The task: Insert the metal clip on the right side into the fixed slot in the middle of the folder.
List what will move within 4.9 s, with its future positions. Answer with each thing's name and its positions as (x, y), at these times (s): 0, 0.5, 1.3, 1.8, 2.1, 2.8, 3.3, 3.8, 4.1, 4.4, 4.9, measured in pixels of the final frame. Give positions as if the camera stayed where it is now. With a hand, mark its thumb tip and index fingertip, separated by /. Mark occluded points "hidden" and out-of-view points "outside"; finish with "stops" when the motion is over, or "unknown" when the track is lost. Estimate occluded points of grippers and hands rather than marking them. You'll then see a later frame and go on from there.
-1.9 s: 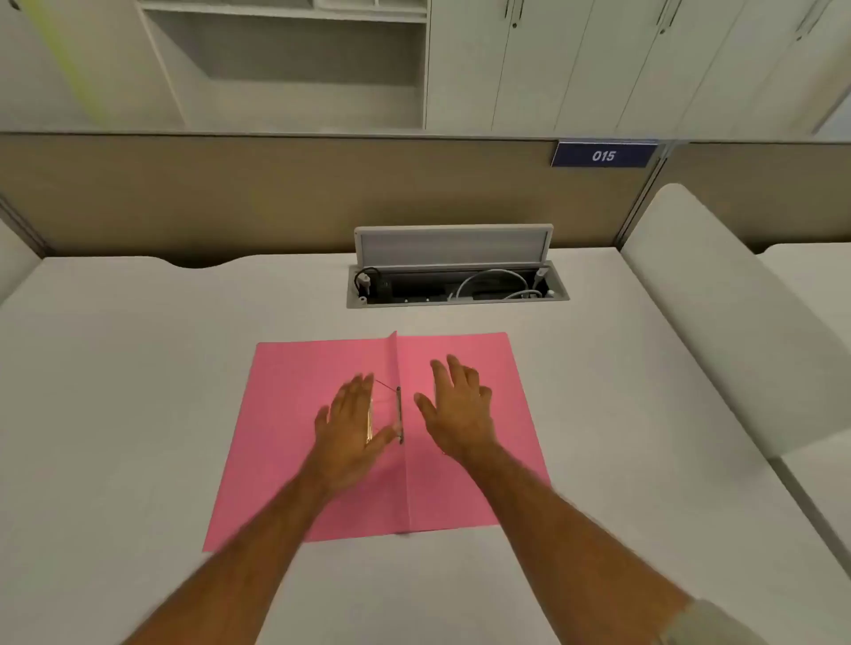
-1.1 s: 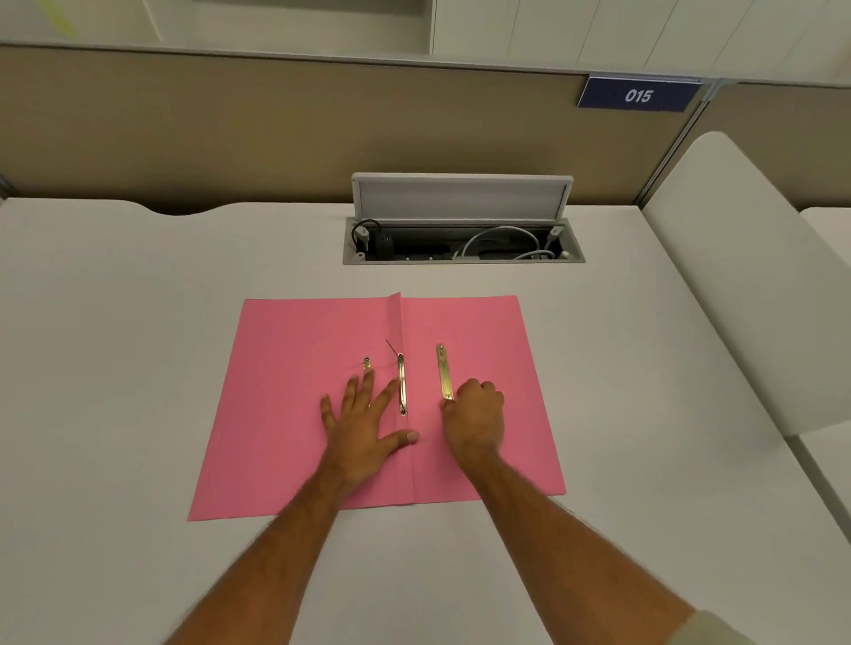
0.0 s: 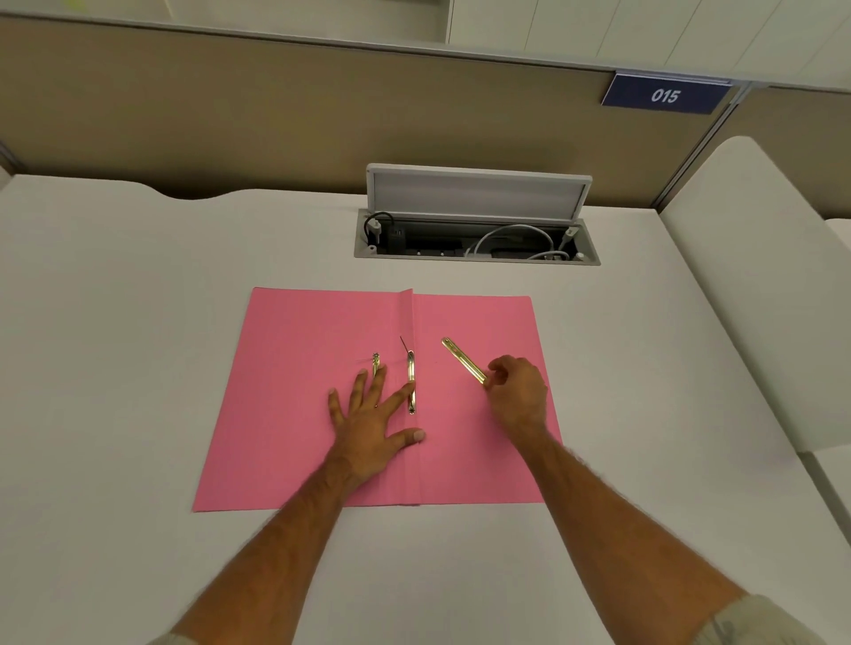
flat gold metal clip strip: (468, 363) (472, 368) (470, 366) (474, 360) (449, 352) (414, 361) (418, 371) (401, 370) stops
left hand: (425, 429)/(409, 379) (424, 428)/(410, 379) (424, 428)/(410, 380) (427, 431)/(414, 378) (427, 429)/(408, 369) (425, 429)/(405, 367) (424, 425)/(409, 369) (405, 393)/(408, 365) (408, 397)/(408, 370) stops
right hand: (492, 378)/(490, 369) (494, 393)/(500, 389) (497, 393)/(492, 390) (491, 378)/(486, 375) (455, 370)/(457, 349) (421, 370)/(418, 364) (425, 374)/(419, 373) (408, 378)/(407, 372) (402, 385)/(400, 379) stops

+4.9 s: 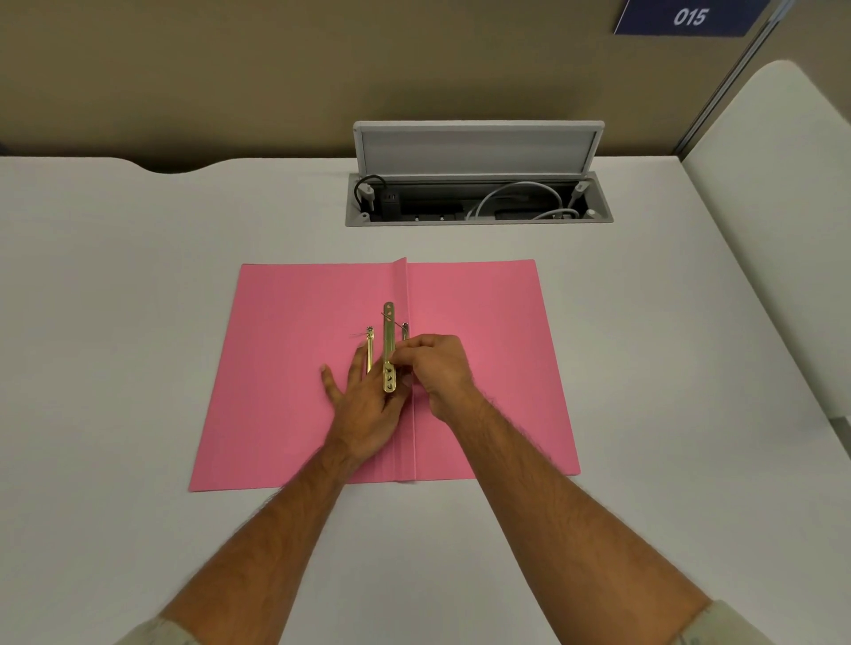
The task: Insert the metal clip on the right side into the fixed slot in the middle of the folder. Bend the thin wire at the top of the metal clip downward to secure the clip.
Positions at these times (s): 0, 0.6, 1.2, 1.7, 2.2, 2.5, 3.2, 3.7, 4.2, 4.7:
flat gold metal clip strip: (390, 347) (404, 352) stops
left hand: (406, 377)/(404, 344) (403, 376)/(401, 340) (407, 382)/(404, 345) (411, 389)/(406, 348) (411, 397)/(408, 359) stops
right hand: (392, 366)/(394, 358) (413, 370)/(404, 364) (415, 361)/(414, 358) (419, 337)/(412, 324) (411, 318)/(411, 323) (409, 320)/(409, 318) (402, 319)/(401, 315) (404, 307)/(402, 311) (404, 305)/(410, 313) (410, 378)/(417, 369)

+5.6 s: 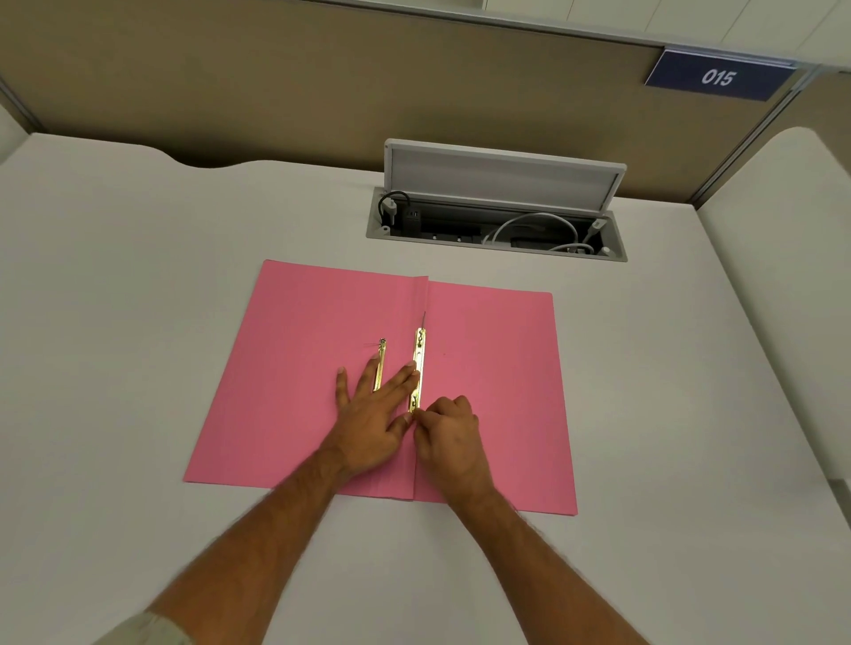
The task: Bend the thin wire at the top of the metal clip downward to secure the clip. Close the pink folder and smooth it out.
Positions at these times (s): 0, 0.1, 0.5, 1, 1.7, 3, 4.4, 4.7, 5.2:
pink folder: (399, 378) (399, 378) (399, 378) (399, 378) (399, 378) (399, 378) (474, 395) (504, 394) (494, 379)
left hand: (410, 408)/(416, 365) (408, 409)/(417, 365) (408, 409)/(416, 366) (395, 403)/(415, 364) (382, 395)/(400, 353) (269, 348)/(225, 354) (495, 267)/(483, 245) (548, 290)/(547, 271) (496, 381)/(454, 351)
right hand: (421, 417)/(415, 417) (419, 413)/(410, 417) (419, 416)/(405, 418) (422, 426)/(416, 426) (431, 390)/(413, 364) (401, 461)/(420, 368) (504, 252)/(499, 235) (552, 269)/(534, 264) (527, 356)/(565, 328)

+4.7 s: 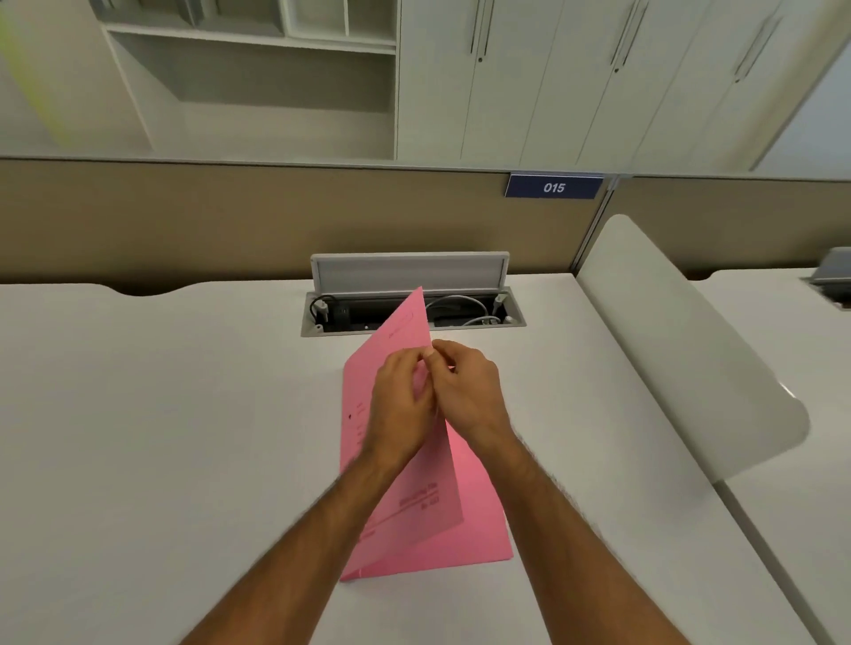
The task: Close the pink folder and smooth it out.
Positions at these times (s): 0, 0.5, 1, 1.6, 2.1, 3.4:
pink folder: (415, 455) (418, 445) (414, 463) (411, 456) (320, 396) (236, 343)
left hand: (436, 364)/(435, 349) (422, 447)/(385, 426) (392, 482)/(342, 448) (352, 460)/(351, 442) (250, 411)/(246, 388) (187, 359)/(176, 336)
right hand: (434, 348)/(424, 345) (441, 420)/(469, 391) (442, 467)/(474, 426) (434, 451)/(479, 418) (379, 397)/(405, 371) (283, 347)/(290, 321)

